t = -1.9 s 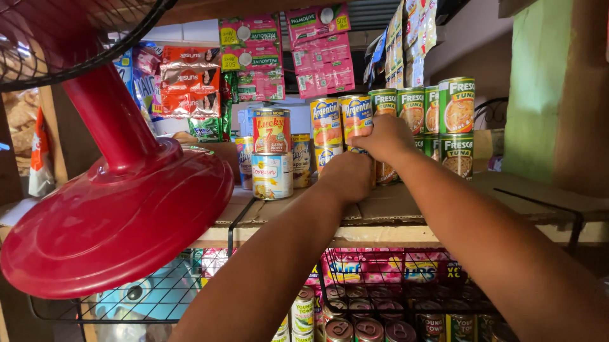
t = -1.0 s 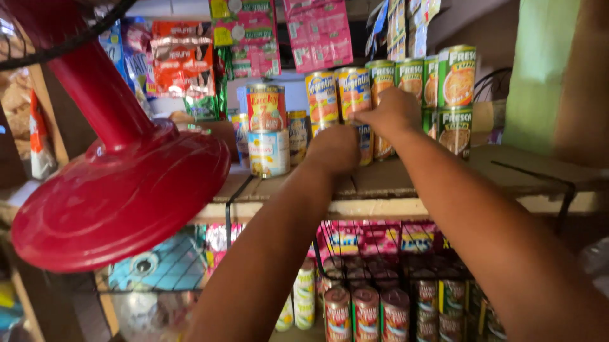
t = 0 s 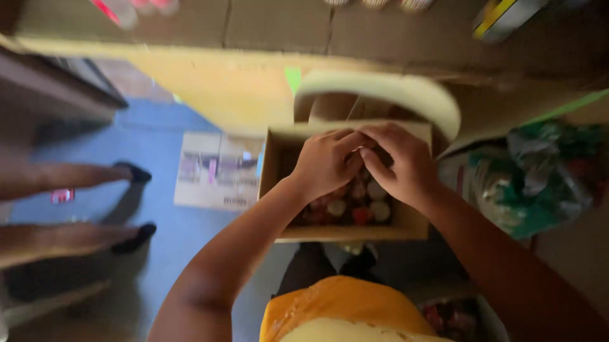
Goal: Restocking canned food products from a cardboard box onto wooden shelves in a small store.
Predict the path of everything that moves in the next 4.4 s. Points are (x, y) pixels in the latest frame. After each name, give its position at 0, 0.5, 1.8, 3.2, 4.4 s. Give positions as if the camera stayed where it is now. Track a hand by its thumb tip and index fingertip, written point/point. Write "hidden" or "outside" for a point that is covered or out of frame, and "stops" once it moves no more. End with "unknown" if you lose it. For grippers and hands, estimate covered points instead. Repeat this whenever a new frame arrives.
left hand: (361, 157)/(368, 143) (315, 192)/(314, 177) (327, 183)/(323, 170) (540, 131)/(511, 5) unknown
right hand: (365, 152)/(361, 130) (364, 206)/(362, 193) (347, 186)/(345, 165) outside unknown

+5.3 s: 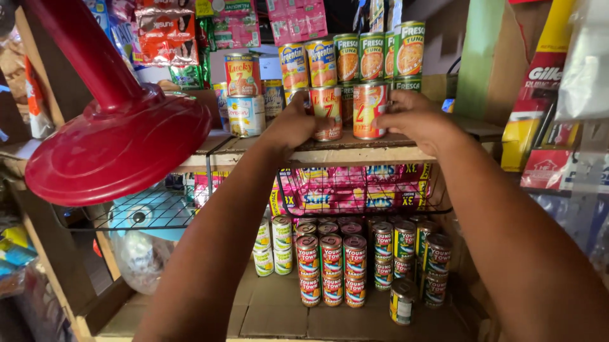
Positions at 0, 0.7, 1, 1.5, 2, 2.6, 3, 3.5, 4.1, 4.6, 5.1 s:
orange Lucky 7 can: (326, 113) (326, 113) (331, 114) (334, 115) (339, 113) (356, 116) (383, 110) (387, 111) (389, 109) (320, 106) (235, 119)
orange Lucky 7 can: (370, 110) (399, 75) (395, 106) (382, 71) (340, 56) (358, 60) (394, 55) (388, 54) (393, 51) (321, 46) (226, 60)
left hand: (333, 121)/(316, 95) (337, 129)/(309, 100) (344, 131)/(313, 102) (343, 127)/(321, 109) (345, 129)/(321, 108) (358, 129)/(339, 110) (380, 125)/(369, 110) (384, 128)/(377, 103) (390, 124)/(378, 104) (316, 118)/(308, 98) (239, 132)/(228, 117)
right hand: (375, 123)/(373, 102) (400, 94)/(412, 62) (385, 98)/(397, 65) (384, 92)/(391, 71) (336, 76)/(348, 53) (354, 90)/(361, 68) (385, 87)/(390, 67) (386, 83)/(393, 64) (391, 82)/(394, 62) (318, 80)/(319, 66) (228, 91)/(228, 78)

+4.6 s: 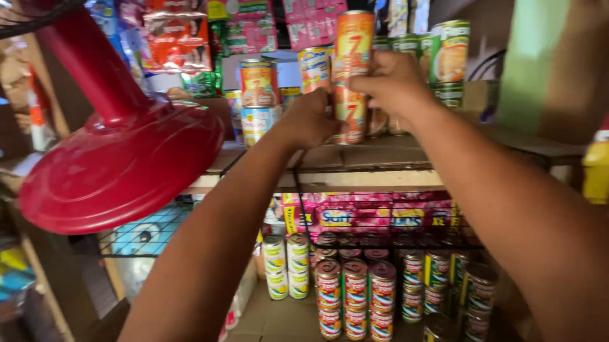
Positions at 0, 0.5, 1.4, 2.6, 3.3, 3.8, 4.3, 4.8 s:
orange Lucky 7 can: (349, 114) (255, 128) (261, 126) hidden hidden hidden hidden hidden
orange Lucky 7 can: (354, 47) (246, 62) (253, 62) hidden hidden hidden hidden hidden
left hand: (345, 127)/(336, 105) (259, 143)/(247, 125) (273, 147)/(238, 125) outside outside outside outside outside
right hand: (350, 85)/(350, 69) (248, 97)/(248, 83) (255, 96)/(268, 82) outside outside outside outside outside

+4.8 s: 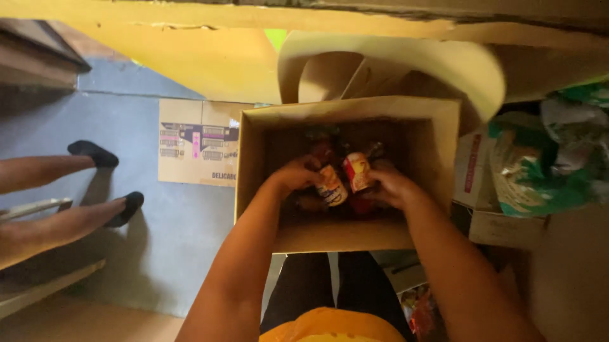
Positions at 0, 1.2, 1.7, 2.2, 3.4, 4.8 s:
yellow Argentina can: (330, 185) (315, 161) (309, 168) (299, 179) outside outside
left hand: (323, 182)/(321, 169) (311, 165)/(320, 161) (316, 175)/(317, 175) (308, 181)/(306, 174) outside outside
right hand: (366, 174)/(362, 167) (351, 174)/(355, 164) (318, 165)/(325, 160) (326, 176)/(330, 168) outside outside

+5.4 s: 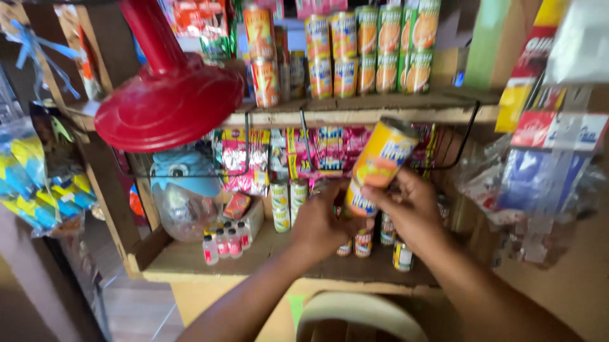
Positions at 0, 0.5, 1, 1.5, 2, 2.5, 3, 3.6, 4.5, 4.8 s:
yellow Argentina can: (362, 199) (321, 81) (284, 72) (290, 75) (316, 75) (328, 79) stops
yellow Argentina can: (384, 153) (337, 20) (294, 26) (296, 33) (323, 29) (331, 32) (328, 32) (327, 31) (325, 23) hidden
left hand: (372, 223)/(353, 186) (330, 99)/(314, 73) (293, 86)/(281, 80) (293, 87)/(290, 82) (312, 82)/(304, 83) (335, 83)/(318, 75) (330, 82)/(309, 63) (325, 80)/(307, 53) (321, 85)/(318, 64) (319, 184)/(324, 171)
right hand: (366, 192)/(368, 171) (315, 61)/(323, 44) (280, 54)/(294, 49) (286, 59)/(297, 54) (313, 57)/(324, 55) (321, 59)/(332, 57) (320, 60)/(346, 39) (321, 54)/(336, 51) (336, 42)/(341, 36) (335, 187)/(334, 180)

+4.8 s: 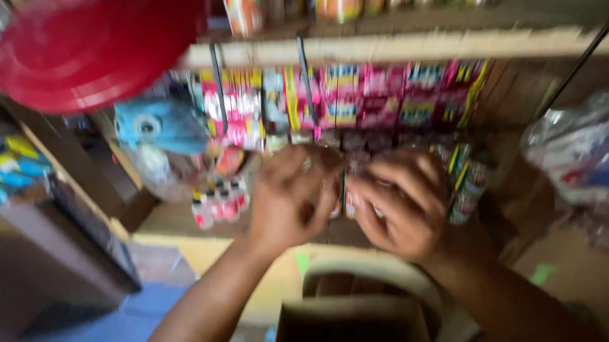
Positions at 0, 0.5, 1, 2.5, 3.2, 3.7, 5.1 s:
orange Lucky 7 can: hidden hidden hidden outside (348, 281) (346, 223) (358, 216)
orange Lucky 7 can: hidden hidden hidden outside (382, 276) (381, 215) (384, 217)
left hand: (330, 175)/(339, 157) (366, 321)/(367, 310) outside outside (332, 260)/(352, 258) (350, 220)/(351, 202) (364, 232)/(349, 211)
right hand: (356, 183)/(355, 175) (371, 317)/(369, 308) outside outside/(415, 334) (393, 251)/(380, 252) (376, 218)/(394, 181) (375, 232)/(394, 206)

